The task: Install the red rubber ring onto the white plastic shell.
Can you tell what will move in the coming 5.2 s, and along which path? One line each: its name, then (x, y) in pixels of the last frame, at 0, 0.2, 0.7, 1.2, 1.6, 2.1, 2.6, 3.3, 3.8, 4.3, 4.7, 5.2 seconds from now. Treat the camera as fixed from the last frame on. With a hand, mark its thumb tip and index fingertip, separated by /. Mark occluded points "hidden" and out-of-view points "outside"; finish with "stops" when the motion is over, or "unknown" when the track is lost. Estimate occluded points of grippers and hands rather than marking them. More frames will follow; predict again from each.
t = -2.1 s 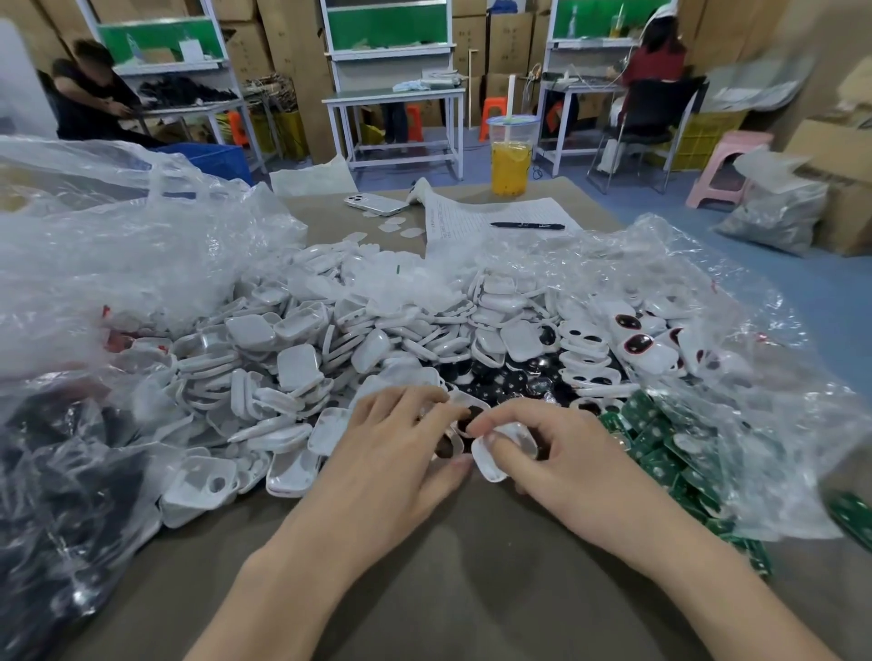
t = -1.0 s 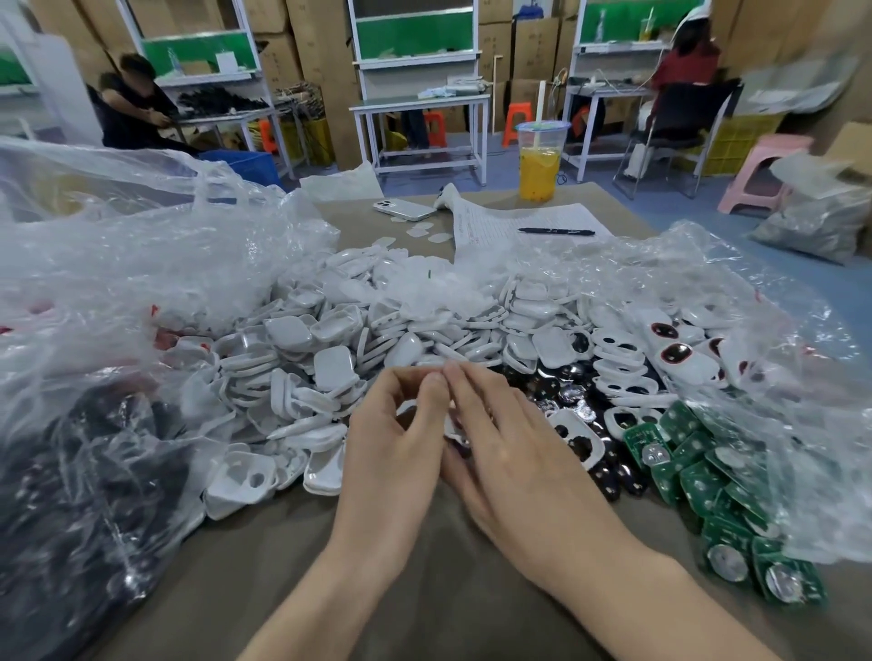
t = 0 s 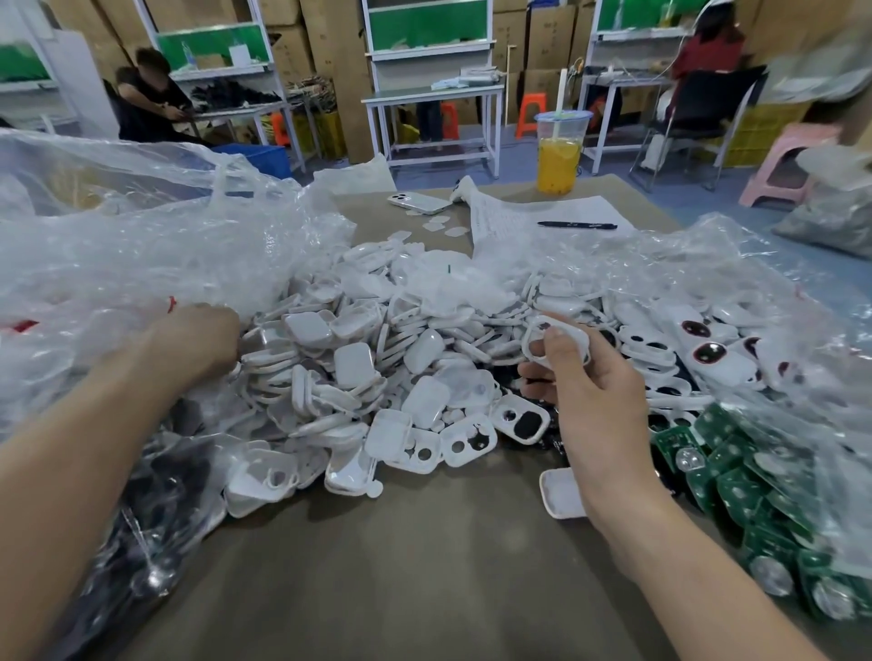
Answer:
white plastic shell with two holes: (556, 342) (553, 343) (544, 346) (535, 350) (532, 350) (534, 351) (512, 361) (496, 382) (491, 378) (495, 381) (492, 388) (491, 380)
red rubber ring: hidden hidden hidden (226, 350) (233, 354) (233, 355) (469, 353) (485, 354) (474, 360) (468, 365) (486, 347) (480, 342)
left hand: (212, 344)/(216, 348) (225, 352)/(224, 358) (171, 333)/(176, 322) (203, 331)/(218, 327) (229, 339)/(236, 342) (238, 342)/(240, 343) (459, 353)/(472, 341) (465, 358)/(482, 347) (482, 369)/(485, 339) (478, 369)/(490, 340) (476, 372)/(482, 362) (482, 373)/(488, 361)
right hand: (552, 328)/(532, 333) (549, 331)/(530, 327) (540, 334)/(527, 319) (531, 338)/(515, 325) (529, 341)/(514, 327) (529, 341)/(515, 326) (517, 350)/(509, 331) (496, 360)/(478, 356) (496, 355)/(479, 365) (491, 357)/(477, 367) (503, 353)/(481, 371) (502, 357)/(486, 351)

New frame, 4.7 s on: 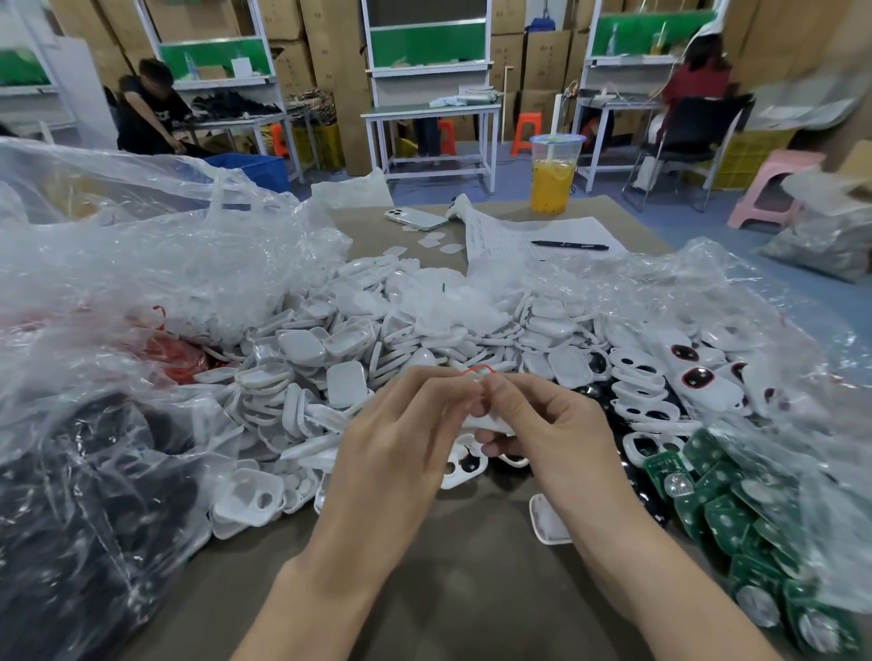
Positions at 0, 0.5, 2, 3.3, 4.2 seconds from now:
white plastic shell with two holes: (484, 413) (483, 404) stops
red rubber ring: (478, 371) (472, 366) (466, 391) (472, 385) (474, 387)
left hand: (468, 396)/(474, 386) (474, 397)/(479, 385) (455, 385)/(460, 376) (465, 383)/(470, 376) (464, 393)/(467, 374)
right hand: (495, 378)/(472, 394) (494, 381)/(478, 375) (474, 400)/(474, 375) (481, 391)/(481, 375) (486, 396)/(465, 379)

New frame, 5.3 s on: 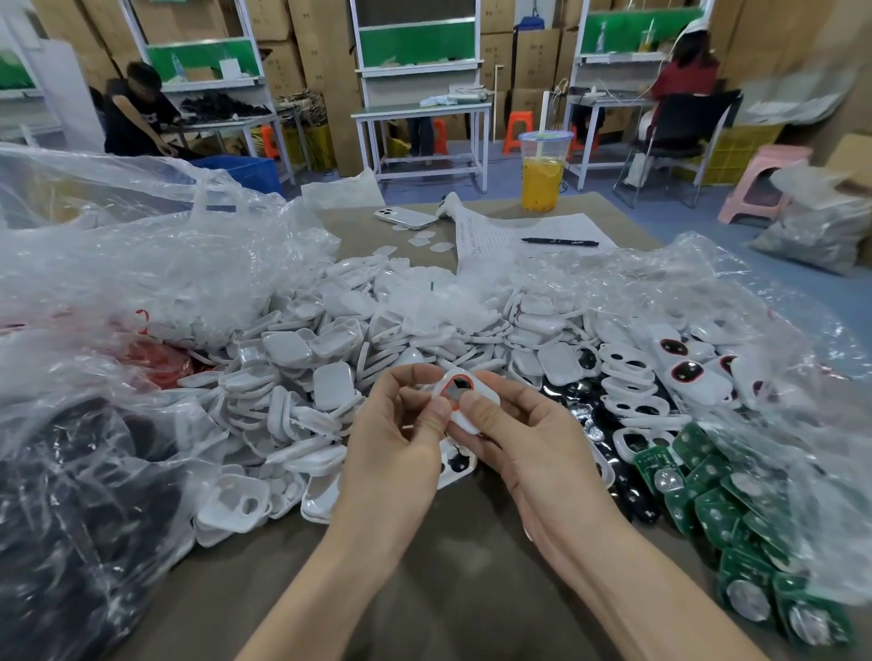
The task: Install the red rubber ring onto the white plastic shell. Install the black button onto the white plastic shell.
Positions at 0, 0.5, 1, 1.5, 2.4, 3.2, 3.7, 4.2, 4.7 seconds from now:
white plastic shell with two holes: (466, 399) (466, 395) (460, 399) (463, 400) (572, 356) (572, 357) (544, 391) (536, 410) (525, 438)
red rubber ring: (459, 387) (460, 388) (460, 385) (460, 388) (577, 344) (578, 347) (555, 387) hidden hidden
left hand: (441, 398)/(444, 378) (443, 397)/(455, 370) (451, 378)/(456, 372) (448, 375)/(461, 374) (524, 455)/(509, 428) (529, 462)/(514, 439) (466, 379)/(493, 416) (477, 382)/(503, 402) (478, 396)/(507, 365)
right hand: (461, 399)/(461, 380) (461, 396)/(466, 376) (464, 394)/(464, 388) (456, 398)/(449, 374) (558, 354)/(569, 347) (562, 350)/(569, 329) (540, 375)/(520, 340) (491, 383)/(475, 379) (485, 378)/(480, 428)

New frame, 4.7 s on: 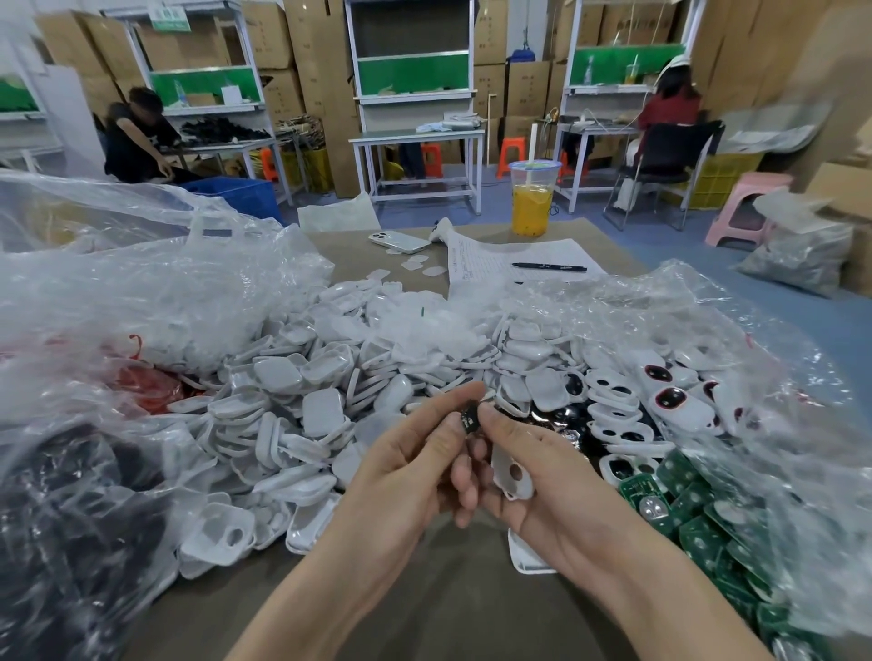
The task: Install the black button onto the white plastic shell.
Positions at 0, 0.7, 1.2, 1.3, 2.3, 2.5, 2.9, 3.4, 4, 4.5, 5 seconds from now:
white plastic shell with two holes: (511, 467) (512, 450) (474, 429) (469, 429) (461, 438) (469, 429) (465, 437) (473, 440) (533, 400) (563, 389) (587, 384)
plain white plastic back cover: (527, 555) (527, 555) (527, 555) (527, 555) (527, 555) (527, 555) (527, 555) (527, 555) (527, 555) (527, 555) (566, 560)
black oval button: (470, 418) (476, 422) (467, 417) (462, 415) (463, 424) (469, 417) (465, 424) (475, 428) (539, 386) (570, 377) (596, 370)
left hand: (465, 425)/(493, 394) (462, 420)/(477, 417) (455, 416)/(458, 420) (454, 413)/(454, 417) (453, 420)/(469, 407) (449, 413)/(462, 404) (457, 429)/(462, 423) (445, 424)/(471, 406) (475, 496)/(474, 469) (460, 491)/(460, 467) (605, 579)/(582, 517)
right hand: (472, 407)/(467, 457) (508, 385)/(479, 422) (474, 427)/(457, 389) (471, 425)/(456, 388) (463, 431)/(458, 416) (474, 417)/(477, 412) (465, 424)/(470, 419) (466, 421)/(469, 411) (535, 378)/(547, 385) (568, 370)/(585, 380) (593, 363)/(607, 374)

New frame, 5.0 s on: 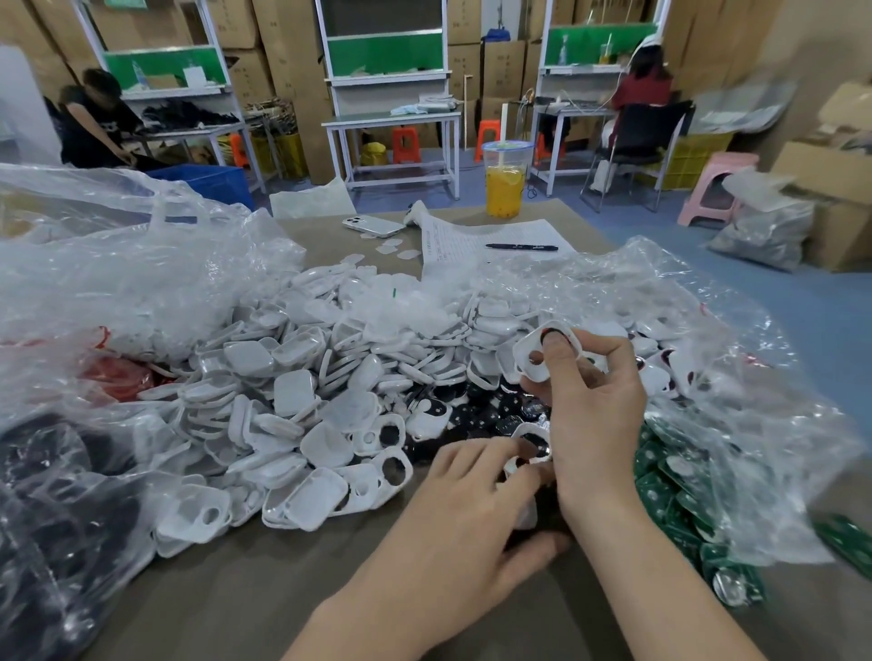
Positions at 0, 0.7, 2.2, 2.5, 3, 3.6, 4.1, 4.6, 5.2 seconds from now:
white plastic shell with two holes: (546, 352) (572, 380) (505, 377) (495, 380) (485, 384) (461, 398) (464, 392) (453, 393) (458, 439)
plain white plastic back cover: (523, 511) hidden (473, 540) stops
black oval button: (555, 338) (580, 365) (510, 363) (502, 369) (498, 377) (473, 389) (476, 387) (466, 388) (471, 432)
small white round button: hidden hidden hidden (419, 416) (419, 384) (425, 387) (439, 392) (435, 397) (443, 439)
left hand: (563, 530)/(544, 477) (495, 505)/(496, 487) (415, 431)/(420, 416) (422, 412)/(413, 421) (413, 395)/(430, 373) (416, 381)/(428, 381) (437, 390)/(442, 384) (443, 393)/(434, 366) (443, 437)/(462, 429)
right hand: (552, 331)/(565, 342) (584, 358)/(597, 368) (506, 353)/(517, 359) (497, 360)/(498, 352) (491, 363)/(492, 366) (467, 376)/(462, 376) (470, 377)/(475, 381) (461, 379)/(474, 384) (468, 421)/(480, 428)

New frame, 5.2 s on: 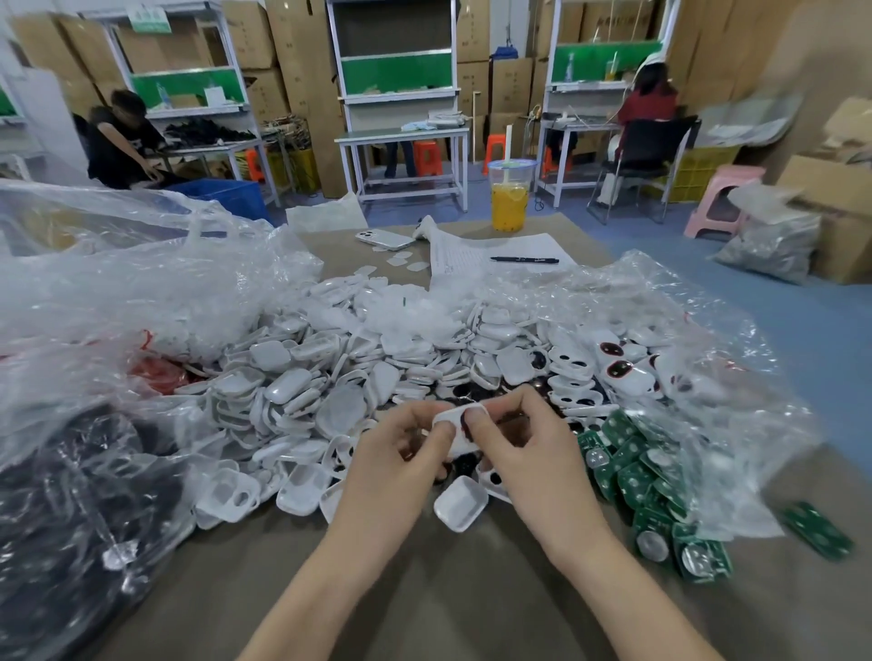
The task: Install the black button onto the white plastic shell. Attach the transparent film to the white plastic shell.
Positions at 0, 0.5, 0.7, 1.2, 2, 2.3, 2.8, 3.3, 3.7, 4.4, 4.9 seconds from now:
white plastic shell with two holes: (461, 428) (494, 564) (497, 551) (483, 527) stops
black oval button: (471, 423) (507, 563) (505, 552) (495, 528) stops
small white round button: (447, 428) (456, 469) (460, 485) (469, 527) stops
transparent film piece: hidden hidden hidden hidden hidden hidden hidden (341, 304) (388, 344) (426, 379) (424, 376)
left hand: (447, 426)/(464, 418) (490, 547)/(498, 511) (486, 534)/(493, 499) (456, 499)/(473, 500) (411, 462)/(427, 452) (356, 396)/(368, 384) (392, 310)/(391, 311) (335, 298)/(331, 293) (372, 349)/(376, 325) (408, 379)/(410, 365) (397, 378)/(404, 380)
right hand: (469, 412)/(479, 417) (503, 545)/(521, 561) (497, 531)/(507, 540) (517, 484)/(508, 489) (544, 489)/(528, 447) (480, 405)/(469, 372) (485, 379)/(467, 363) (480, 370)/(464, 349) (451, 363)/(442, 337) (424, 383)/(431, 389) (458, 355)/(461, 341)

